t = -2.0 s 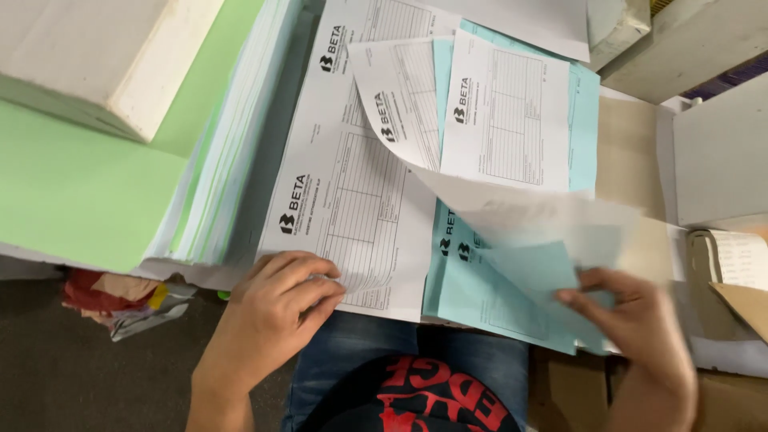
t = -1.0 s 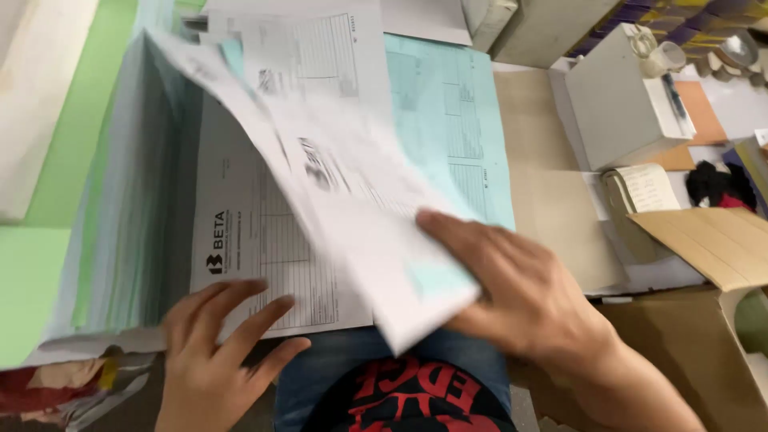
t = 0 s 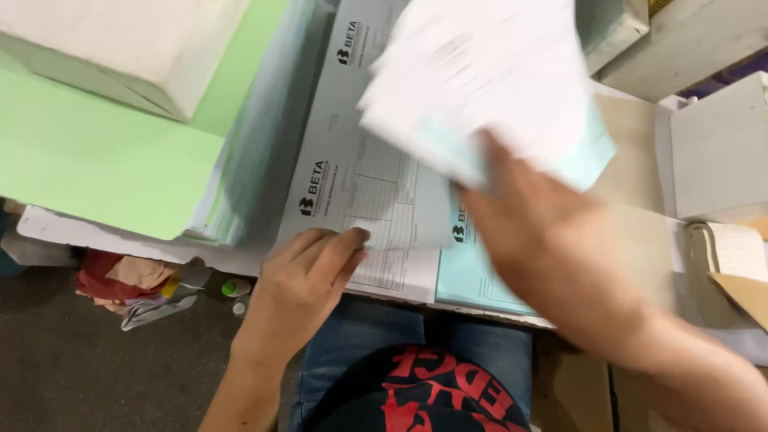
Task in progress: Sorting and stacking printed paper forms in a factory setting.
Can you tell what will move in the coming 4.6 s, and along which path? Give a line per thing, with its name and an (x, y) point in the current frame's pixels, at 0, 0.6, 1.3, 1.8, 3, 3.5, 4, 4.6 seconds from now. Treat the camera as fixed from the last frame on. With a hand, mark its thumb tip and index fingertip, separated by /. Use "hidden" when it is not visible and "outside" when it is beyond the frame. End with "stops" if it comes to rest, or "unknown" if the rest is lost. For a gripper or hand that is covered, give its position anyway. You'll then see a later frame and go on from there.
bundle of white and blue printed forms: (486, 84) (494, 178) (515, 162) (647, 113) (537, 133) hidden hidden (438, 103)
left hand: (360, 252)/(355, 234) (369, 298)/(371, 277) (367, 275)/(362, 271) (377, 281)/(365, 272) (378, 278)/(376, 272) (381, 276)/(377, 269) (383, 273)/(381, 267) (405, 281)/(398, 247)
right hand: (496, 200)/(468, 153) (546, 278)/(547, 256) (536, 317)/(535, 306) (620, 231)/(653, 169) (548, 81)/(545, 29) unknown

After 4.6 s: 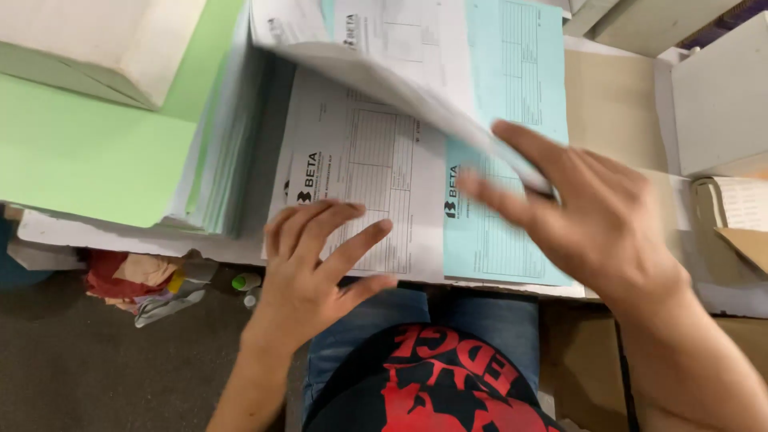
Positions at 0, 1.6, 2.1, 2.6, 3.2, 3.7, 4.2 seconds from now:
bundle of white and blue printed forms: (402, 72) hidden (461, 133) (530, 160) (532, 151) (675, 55) (446, 87)
left hand: (387, 260)/(374, 224) (363, 271)/(350, 264) (388, 247)/(382, 213) (352, 273)/(359, 254) (341, 252)/(345, 238) (361, 264)/(359, 253) (400, 227)/(403, 197)

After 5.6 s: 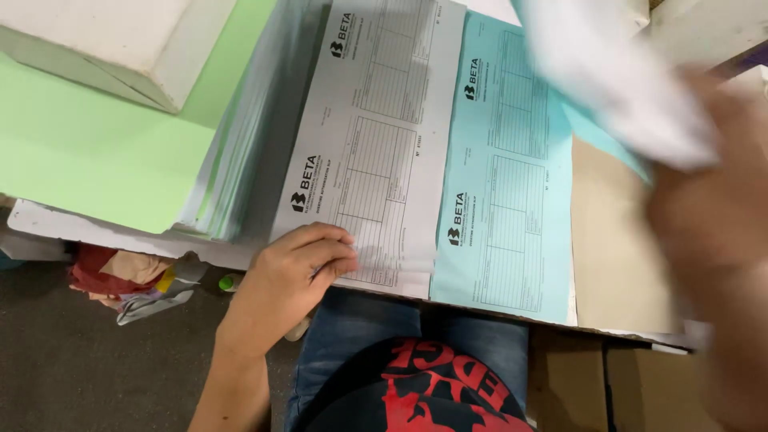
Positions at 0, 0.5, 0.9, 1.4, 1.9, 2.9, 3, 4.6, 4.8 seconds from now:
bundle of white and blue printed forms: hidden (464, 107) (526, 181) (578, 161) (434, 104) (515, 151) (515, 153) (586, 90) (565, 131)
white printed BETA form sheet: hidden hidden hidden hidden hidden (371, 171) (371, 172) (462, 262) (462, 262)
left hand: (354, 270)/(349, 261) (369, 266)/(370, 228) (356, 295)/(349, 276) (343, 286)/(339, 280) (353, 273)/(352, 269) (327, 261)/(330, 241) (328, 261)/(331, 240) (356, 2)/outside (381, 136)/(286, 24)

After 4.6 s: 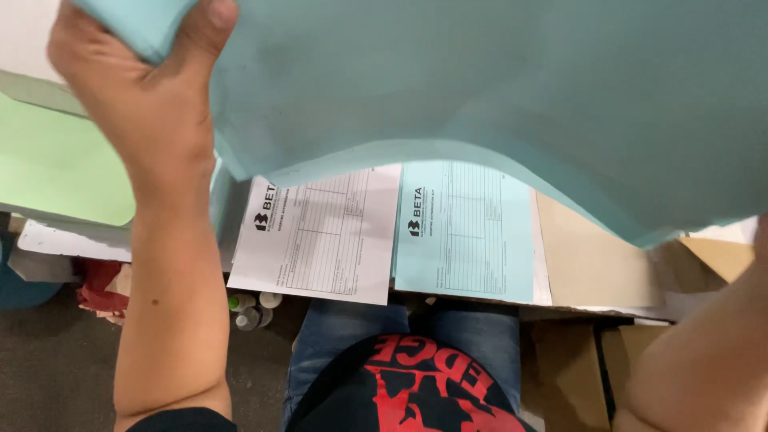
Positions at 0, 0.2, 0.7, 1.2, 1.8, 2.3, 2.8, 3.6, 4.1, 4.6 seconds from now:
bundle of white and blue printed forms: (468, 78) (460, 116) (429, 121) (458, 149) (439, 151) (438, 197) (438, 163) (411, 130) (411, 86) (537, 89)
left hand: (244, 31)/(199, 18) (280, 138)/(192, 56) (281, 165)/(249, 139) (273, 184)/(240, 158) (233, 185)/(224, 173) (235, 192)/(234, 153) (258, 190)/(175, 135) (265, 187)/(251, 172) (285, 92)/(211, 40) (449, 21)/(432, 24)

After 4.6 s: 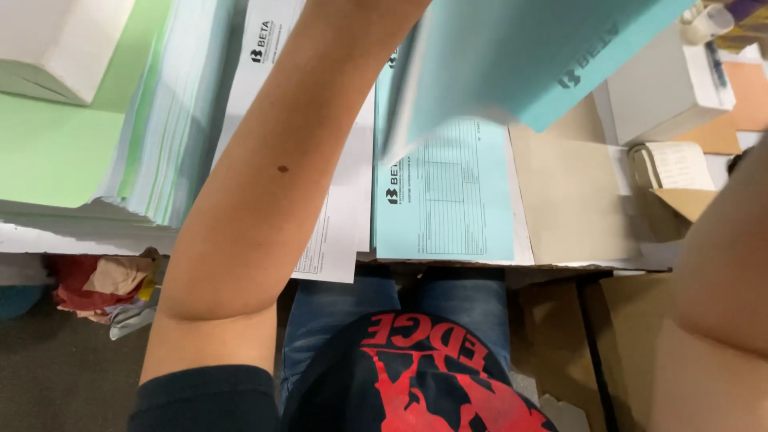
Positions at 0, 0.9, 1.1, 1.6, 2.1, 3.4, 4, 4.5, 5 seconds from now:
bundle of white and blue printed forms: (516, 54) outside (538, 18) (554, 18) (553, 13) (561, 151) (575, 143) (629, 141) (697, 140)
beige paper sheet with white back: (570, 180) (570, 180) (570, 180) (570, 180) (570, 180) (570, 180) (570, 180) (590, 146) (561, 217)
left hand: outside (436, 19)/outside (445, 29)/outside (437, 70)/(438, 26) (424, 106)/(424, 77) (527, 198)/(514, 179) (555, 126)/(555, 118) unknown

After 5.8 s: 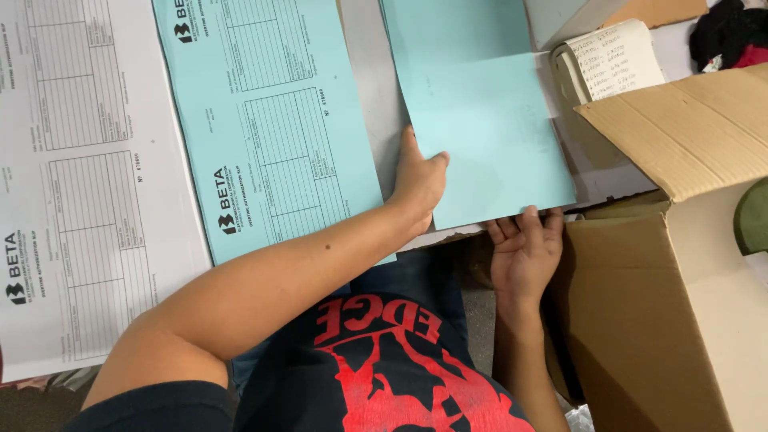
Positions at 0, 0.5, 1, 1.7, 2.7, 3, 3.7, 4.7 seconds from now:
bundle of white and blue printed forms: (480, 102) (466, 81) stops
left hand: (444, 154)/(426, 125) (481, 154)/(445, 95) (338, 355)/(374, 319) (321, 339)/(354, 301) (308, 356)/(272, 326) (257, 334)/(270, 335) (283, 340)/(293, 340) (282, 392)/(231, 318)
right hand: (541, 206)/(544, 187) (522, 216)/(550, 186) (529, 162)/(533, 171) outside (311, 317)/(320, 316) (253, 395)/(274, 369) (334, 301)/(335, 293) (278, 393)/(268, 246)

